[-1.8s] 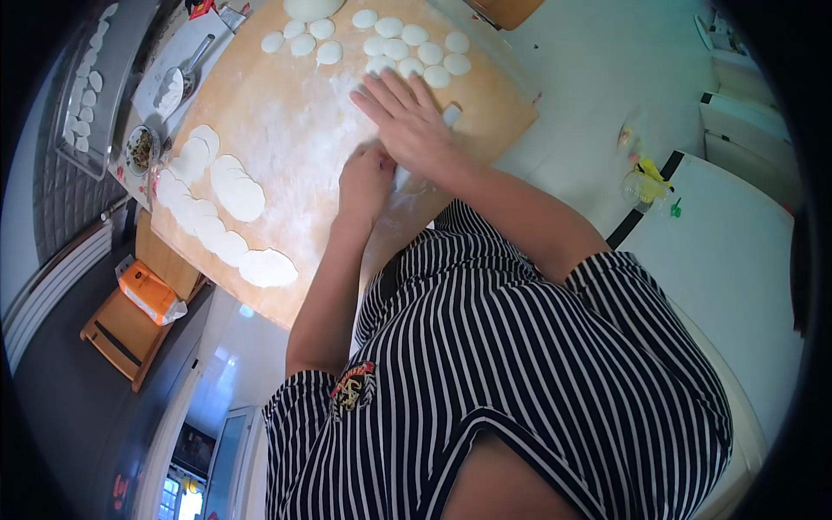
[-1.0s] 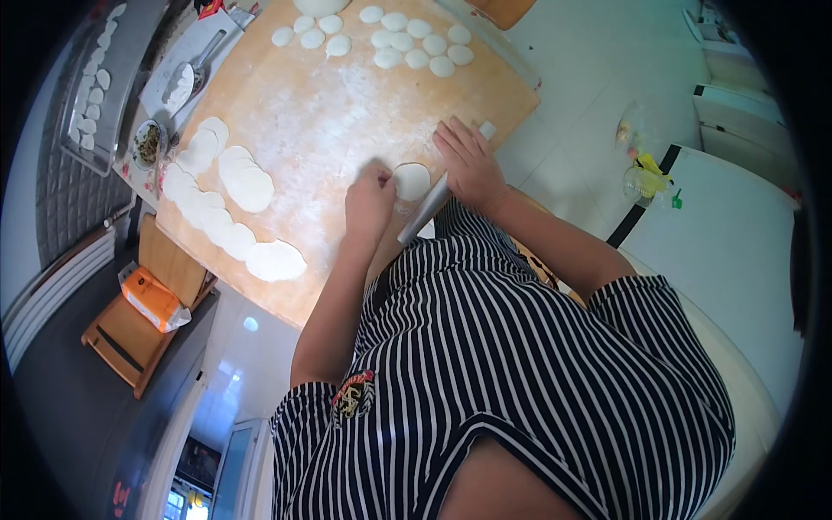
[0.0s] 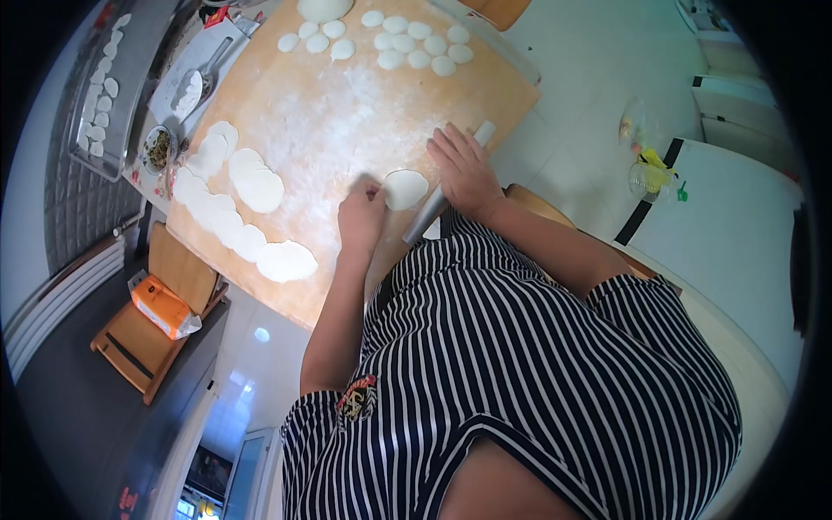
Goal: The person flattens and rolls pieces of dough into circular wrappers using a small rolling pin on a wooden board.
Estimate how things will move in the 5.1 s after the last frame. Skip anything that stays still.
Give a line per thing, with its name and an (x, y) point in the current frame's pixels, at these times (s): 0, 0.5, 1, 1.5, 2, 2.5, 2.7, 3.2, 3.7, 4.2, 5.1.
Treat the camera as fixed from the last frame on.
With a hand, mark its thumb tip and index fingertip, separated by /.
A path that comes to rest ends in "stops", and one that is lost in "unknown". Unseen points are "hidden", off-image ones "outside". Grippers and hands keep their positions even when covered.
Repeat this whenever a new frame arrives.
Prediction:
small gray rolling pin: (449, 183) (447, 185) (446, 187) (443, 187) (442, 188) (442, 192) (422, 183) (445, 150) (459, 118) (484, 95) (484, 124)
round white dough piece: (404, 190) (397, 193) (386, 197) (381, 202) (376, 212) (364, 217) (371, 213) (305, 271) stops
left hand: (383, 191)/(377, 195) (377, 192)/(372, 196) (367, 201)/(361, 204) (361, 207)/(362, 211) (359, 213)/(354, 218) (352, 220)/(351, 225) (363, 214)/(349, 214) (292, 296)/(272, 298) (343, 151)/(298, 147) (412, 122)/(390, 87) (344, 50)/(340, 40)
right hand: (442, 167)/(430, 143) (437, 172)/(420, 148) (437, 185)/(416, 160) (430, 185)/(408, 161) (424, 185)/(401, 163) (417, 207)/(401, 185) (384, 204)/(370, 177) (445, 168)/(428, 152) (456, 133)/(440, 119) (493, 105)/(482, 85) (481, 137)/(463, 124)

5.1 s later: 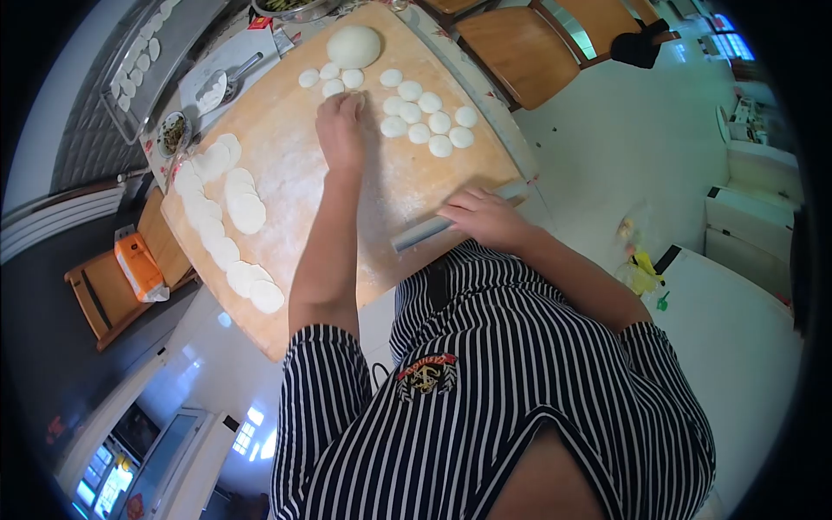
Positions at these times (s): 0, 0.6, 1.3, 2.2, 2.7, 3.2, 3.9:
small gray rolling pin: (462, 217) (417, 210) (404, 212) (395, 224) (391, 225) (389, 227) (407, 249)
round white dough piece: (351, 101) (371, 225) (378, 241) (361, 234) (358, 238) (358, 241) (349, 252)
left hand: (355, 106)/(355, 94) (370, 227)/(371, 221) (365, 224)/(357, 220) (357, 236)/(352, 236) (350, 237)/(344, 236) (349, 242)/(343, 239) (330, 247)/(326, 249)
right hand: (454, 229)/(442, 212) (385, 195)/(370, 165) (361, 191)/(358, 160) (353, 212)/(354, 180) (347, 210)/(341, 176) (351, 211)/(346, 179) (387, 252)/(383, 223)

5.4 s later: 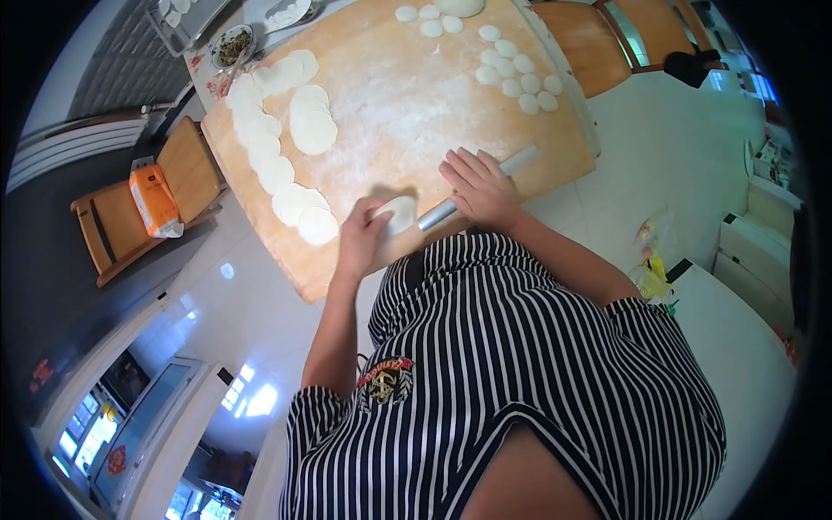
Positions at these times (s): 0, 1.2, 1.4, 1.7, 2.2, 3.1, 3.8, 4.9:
small gray rolling pin: (478, 188) (495, 177) (493, 178) (493, 175) (493, 173) (496, 179) (500, 180) (495, 154)
round white dough piece: (395, 214) (329, 223) (318, 225) stops
round white dough piece: (406, 13) (406, 13) (406, 13) (406, 13) (406, 13) (406, 13) (423, 49) hidden
left hand: (386, 213)/(381, 206) (306, 26)/(302, 25) (275, 27)/(267, 29) (281, 25)/(268, 35) (296, 25)/(289, 28) (456, 159)/(460, 136) (420, 43)/(402, 41) (462, 156)/(457, 154)
right hand: (454, 196)/(444, 165) (487, 171)/(479, 151) (488, 171)/(480, 152) (487, 172)/(479, 151) (489, 171)/(477, 151) (491, 175)/(485, 154) (498, 172)/(492, 150) (469, 125)/(467, 88)

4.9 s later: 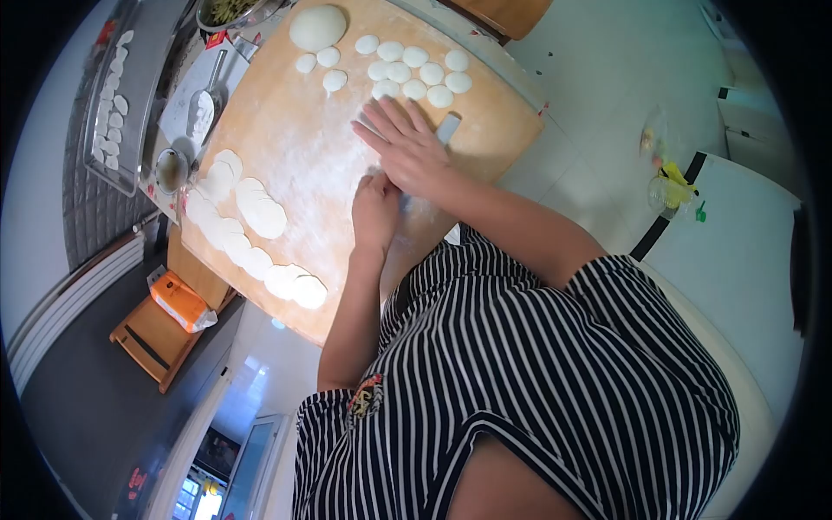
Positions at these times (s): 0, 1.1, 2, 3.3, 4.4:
small gray rolling pin: (421, 170) (415, 175) (415, 190) (448, 207) (414, 190)
round white dough piece: hidden (392, 197) (384, 202) (406, 225) (384, 211)
left hand: (396, 182)/(392, 182) (385, 194)/(377, 195) (380, 204)/(372, 204) (399, 212)/(392, 207) (369, 202)/(356, 201)
right hand: (384, 154)/(362, 122) (378, 159)/(355, 132) (378, 171)/(353, 149) (444, 201)/(430, 175) (377, 167)/(352, 144)

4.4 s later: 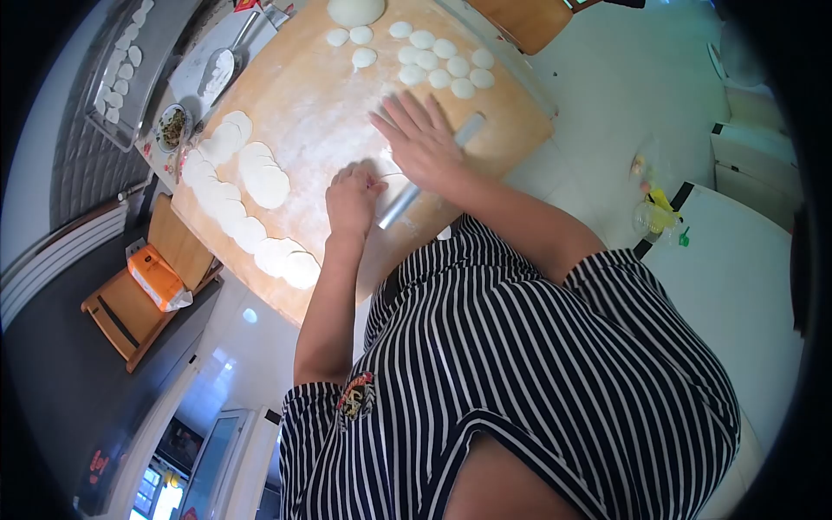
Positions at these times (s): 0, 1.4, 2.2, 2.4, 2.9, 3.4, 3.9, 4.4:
small gray rolling pin: (432, 170) (427, 175) (452, 190) (457, 187) (461, 183) (457, 181) (450, 184) (451, 188)
round white dough piece: (393, 192) (382, 198) (314, 198) (299, 197) (261, 196) stops
round white dough piece: (364, 57) (364, 57) (364, 57) (364, 57) (389, 78) (418, 169) (415, 183) (406, 189)
left hand: (380, 180)/(366, 179) (372, 202)/(357, 201) (297, 202)/(292, 198) (276, 145)/(270, 142) (383, 75)/(375, 72) (410, 167)/(401, 163) (401, 180)/(394, 170) (390, 185)/(386, 180)
right hand: (398, 143)/(378, 117) (388, 160)/(369, 131) (434, 203)/(416, 179) (442, 197)/(425, 170) (458, 172)/(446, 147) (454, 156)/(442, 131) (443, 158)/(424, 128) (449, 169)/(431, 141)

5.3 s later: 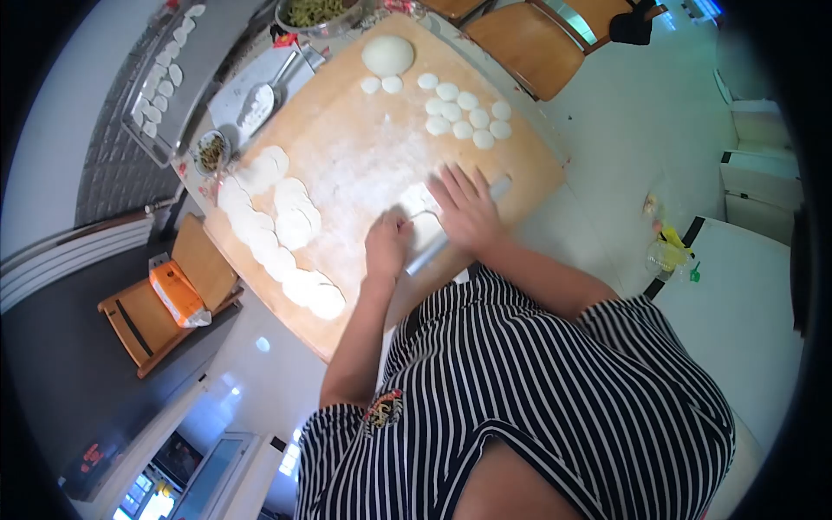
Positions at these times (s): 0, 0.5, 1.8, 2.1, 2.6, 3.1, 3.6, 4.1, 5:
small gray rolling pin: (459, 226) (463, 228) (448, 216) (460, 234) (453, 232) (452, 236) (466, 238) (473, 233) (461, 200)
round white dough piece: (424, 230) (423, 235) (411, 237) (411, 242) (400, 244) (395, 252) (324, 227) (320, 220) (320, 220)
round white dough piece: (438, 125) (438, 125) (438, 125) (438, 125) (438, 125) (438, 125) (438, 125) (438, 126) (439, 203)
left hand: (411, 223)/(401, 222) (407, 227)/(398, 225) (402, 234)/(391, 232) (393, 247)/(384, 252) (385, 249)/(378, 257) (382, 251)/(374, 257) (301, 238)/(291, 232) (437, 121)/(423, 121) (435, 195)/(431, 193)
right hand: (445, 209)/(432, 180) (454, 210)/(445, 183) (420, 195)/(405, 170) (442, 225)/(427, 203) (428, 224)/(408, 202) (425, 232)/(410, 211) (463, 238)/(450, 215) (478, 226)/(464, 205) (437, 163)/(421, 132)

